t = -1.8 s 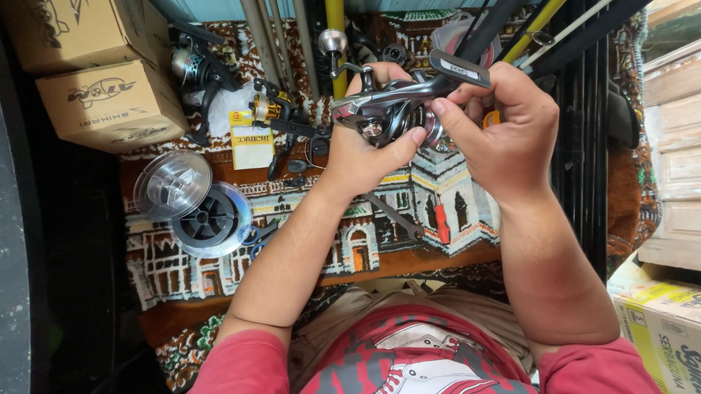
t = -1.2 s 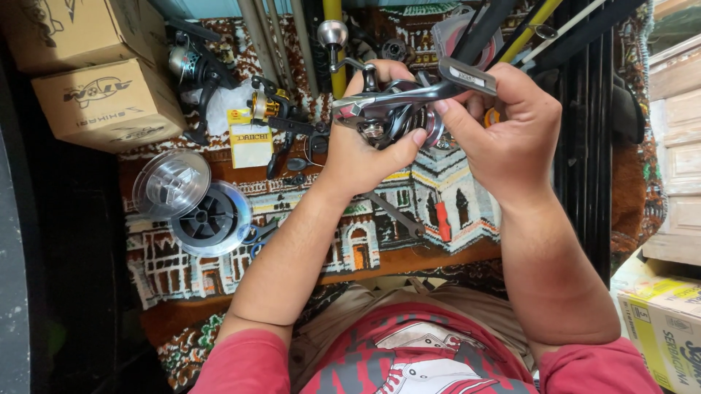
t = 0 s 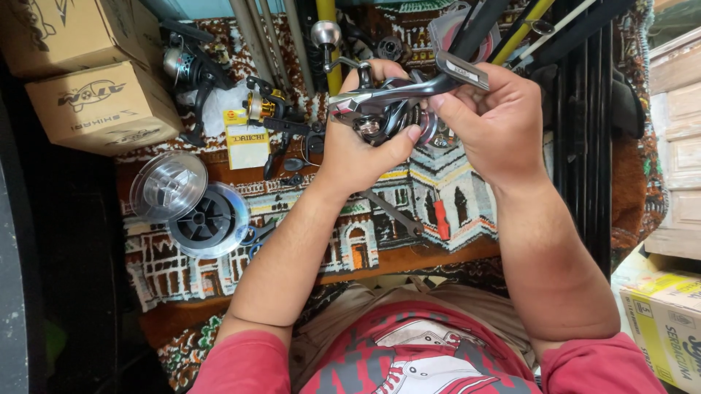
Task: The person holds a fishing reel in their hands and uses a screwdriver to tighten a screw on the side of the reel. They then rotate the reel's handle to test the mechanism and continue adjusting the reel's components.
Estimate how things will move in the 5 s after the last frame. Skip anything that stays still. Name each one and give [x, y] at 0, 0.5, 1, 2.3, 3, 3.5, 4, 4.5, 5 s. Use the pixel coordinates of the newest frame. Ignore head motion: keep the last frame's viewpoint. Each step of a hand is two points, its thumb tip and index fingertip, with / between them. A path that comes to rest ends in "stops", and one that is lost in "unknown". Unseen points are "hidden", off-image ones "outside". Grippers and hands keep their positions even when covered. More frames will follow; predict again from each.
silver spinning fishing reel: [391, 107] [391, 111] [384, 110] [375, 100] [370, 95] [389, 97] [407, 124] [382, 181] [360, 172]
left hand: [413, 134]/[401, 82] [414, 135]/[402, 80] [409, 136]/[397, 79] [401, 114]/[364, 71] [399, 109]/[376, 57] [396, 129]/[402, 70] [424, 150]/[414, 114] [389, 216]/[369, 166] [361, 195]/[342, 167]
right hand: [438, 103]/[440, 81] [439, 91]/[445, 78] [434, 104]/[437, 95] [382, 169]/[380, 137] [440, 146]/[442, 148] [456, 101]/[457, 82] [469, 109]/[457, 126] [426, 168]/[430, 189] [437, 194]/[438, 217]

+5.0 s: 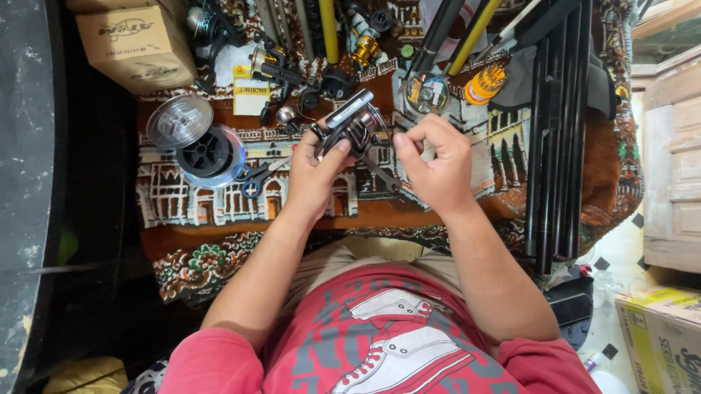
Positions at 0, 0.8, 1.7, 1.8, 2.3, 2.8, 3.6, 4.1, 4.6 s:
silver spinning fishing reel: [348, 126] [328, 110] [361, 141] [358, 141] [363, 134] [357, 114] outside [329, 8] [331, 13]
left hand: [346, 144]/[334, 121] [317, 123]/[323, 114] [359, 165]/[355, 112] [351, 167]/[355, 115] [335, 156]/[339, 117] [377, 160]/[391, 154] outside [332, 7]/outside outside
right hand: [400, 129]/[402, 154] [395, 154]/[397, 152] [393, 165]/[393, 154] [394, 167]/[394, 156] [394, 158]/[397, 152] [385, 137]/[389, 125] outside [349, 49]/[363, 47] [353, 54]/[364, 49]

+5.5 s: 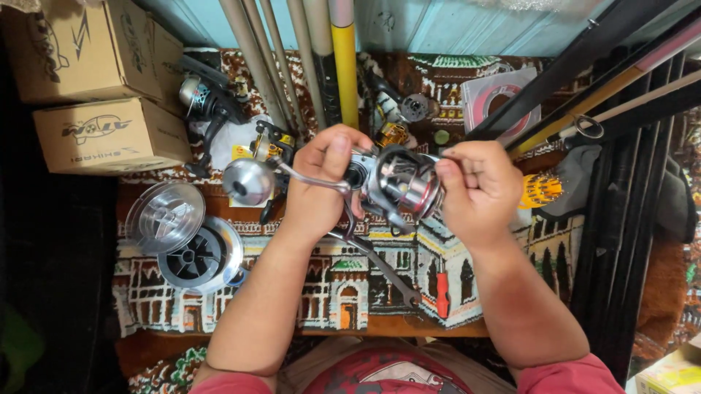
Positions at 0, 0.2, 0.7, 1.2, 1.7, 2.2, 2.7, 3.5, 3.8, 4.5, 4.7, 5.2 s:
silver spinning fishing reel: [383, 177] [368, 165] [377, 167] [366, 157] [371, 160] [381, 175] [365, 151] [392, 180] [375, 174] [369, 162] [383, 174] [359, 157]
left hand: [340, 134]/[368, 146] [310, 130]/[346, 135] [350, 144]/[365, 148] [301, 131]/[339, 132] [333, 141]/[356, 141] [325, 139]/[358, 147] [297, 130]/[333, 132] [359, 155]/[377, 158] [311, 134]/[350, 144] [309, 135]/[343, 144] [347, 147]/[369, 156] [285, 129]/[328, 133]
right hand: [439, 156]/[443, 154] [422, 173]/[419, 177] [455, 161]/[444, 162] [406, 180]/[408, 172] [432, 174]/[438, 166] [412, 160]/[434, 134] [399, 172]/[403, 180] [465, 156]/[458, 150] [406, 169]/[417, 151] [403, 210]/[434, 208] [452, 166]/[460, 157] [403, 183]/[403, 178]

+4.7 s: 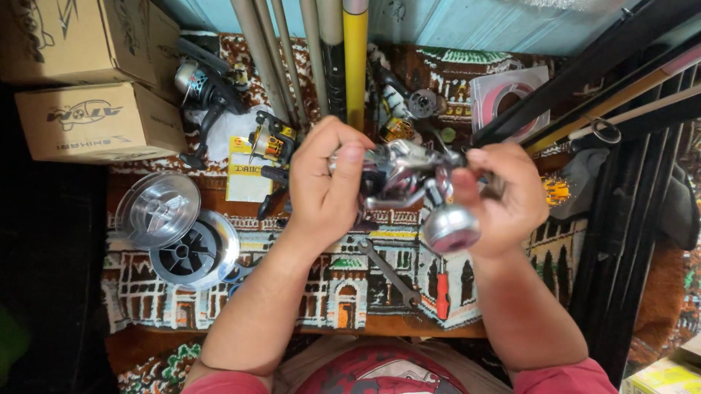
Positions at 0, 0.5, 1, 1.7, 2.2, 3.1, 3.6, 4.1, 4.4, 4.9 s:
silver spinning fishing reel: [389, 170] [364, 150] [381, 165] [362, 150] [372, 153] [364, 151] [370, 150] [394, 175] [395, 174] [367, 154]
left hand: [353, 140]/[375, 150] [288, 119]/[332, 124] [338, 130]/[368, 141] [284, 114]/[330, 123] [314, 126]/[348, 132] [287, 120]/[328, 127] [317, 129]/[341, 136] [362, 144]/[373, 158] [354, 138]/[372, 154] [295, 116]/[339, 127]
right hand: [460, 163]/[469, 154] [409, 178]/[408, 174] [450, 185]/[453, 171] [420, 173]/[410, 161] [427, 184]/[439, 176] [393, 199]/[405, 172] [415, 194]/[427, 182] [461, 165]/[465, 157] [462, 156]/[459, 142] [403, 169]/[409, 167]

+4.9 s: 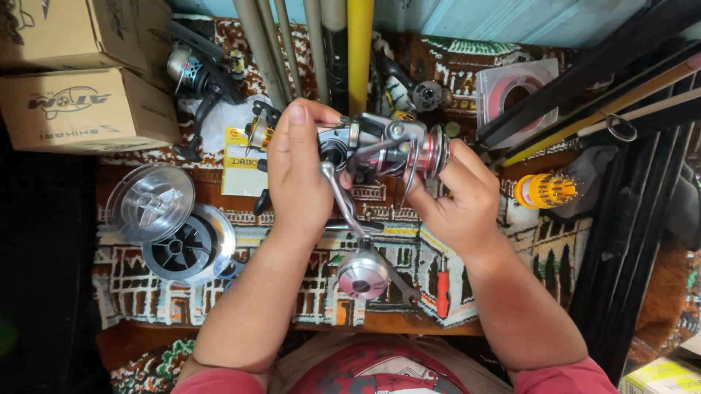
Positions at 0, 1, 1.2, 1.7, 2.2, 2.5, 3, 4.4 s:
silver spinning fishing reel: [367, 150] [393, 166] [385, 169] [367, 142] [388, 163] [377, 167] [365, 145] [363, 145]
left hand: [292, 110]/[338, 122] [358, 131]/[376, 146] [333, 120]/[365, 142] [284, 109]/[328, 123] [347, 128]/[374, 144] [321, 117]/[358, 137] [327, 125]/[340, 129] [290, 111]/[335, 121]
right hand: [403, 166]/[410, 164] [456, 147]/[462, 142] [449, 138]/[445, 132] [400, 184]/[408, 177] [455, 157]/[462, 150] [441, 143]/[429, 139] [411, 188]/[419, 176] [414, 187]/[417, 190]

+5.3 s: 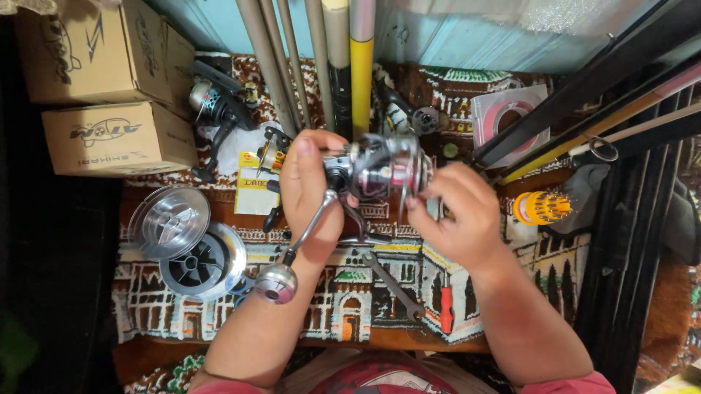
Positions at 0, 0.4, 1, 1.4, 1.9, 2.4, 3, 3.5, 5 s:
silver spinning fishing reel: [365, 170] [380, 180] [372, 181] [371, 174] [395, 192] [371, 178] [395, 199] [368, 172] [368, 164]
left hand: [296, 143]/[344, 148] [338, 150]/[369, 159] [305, 150]/[347, 158] [303, 147]/[344, 156] [356, 167]/[383, 173] [299, 151]/[343, 159] [356, 162]/[384, 176] [312, 152]/[332, 155] [306, 142]/[343, 151]
right hand: [418, 192]/[418, 193] [439, 206]/[446, 193] [409, 188]/[426, 177] [414, 212]/[423, 216] [470, 183]/[478, 174] [412, 199]/[426, 200] [465, 175]/[468, 165] [412, 198]/[424, 208] [416, 206]/[424, 206]

